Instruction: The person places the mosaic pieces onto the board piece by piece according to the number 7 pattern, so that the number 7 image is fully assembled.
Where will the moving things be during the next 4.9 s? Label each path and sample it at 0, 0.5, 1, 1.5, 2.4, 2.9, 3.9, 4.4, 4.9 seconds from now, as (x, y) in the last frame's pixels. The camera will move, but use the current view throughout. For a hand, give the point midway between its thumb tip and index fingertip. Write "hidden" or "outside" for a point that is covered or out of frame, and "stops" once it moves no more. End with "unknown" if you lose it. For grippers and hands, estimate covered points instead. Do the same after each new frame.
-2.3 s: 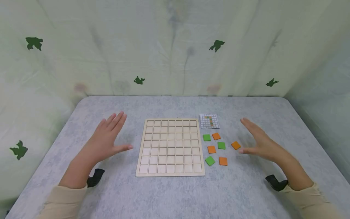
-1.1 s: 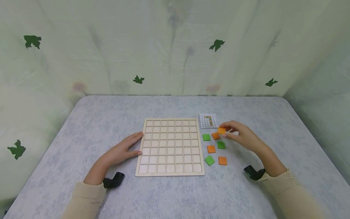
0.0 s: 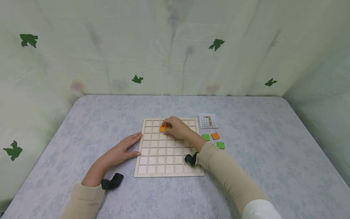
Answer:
green square tile: (220, 145) (220, 145) (220, 145) (220, 145) (189, 126) (170, 127) stops
right hand: (156, 129) (161, 123) (196, 128) (212, 145) (184, 127) (166, 126) (166, 125) (189, 122) (208, 135)

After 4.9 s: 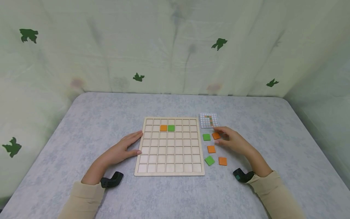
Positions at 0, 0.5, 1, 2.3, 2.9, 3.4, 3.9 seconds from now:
orange square tile: (216, 136) (216, 134) (187, 119) (179, 128) stops
green square tile: (206, 137) (206, 137) (206, 137) (206, 137) (206, 137) (205, 131) (182, 123)
right hand: (209, 135) (209, 134) (182, 119) (183, 121) (201, 135) (198, 132) (177, 124)

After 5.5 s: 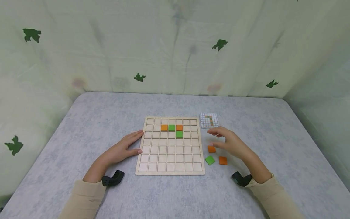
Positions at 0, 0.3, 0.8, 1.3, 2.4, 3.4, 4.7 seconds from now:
orange square tile: (212, 149) (212, 149) (208, 144) (184, 138) (179, 141) stops
green square tile: (210, 160) (210, 160) (210, 160) (210, 160) (210, 160) (208, 158) (179, 149)
right hand: (203, 138) (205, 147) (200, 145) (179, 139) (188, 140) (201, 159) (174, 149)

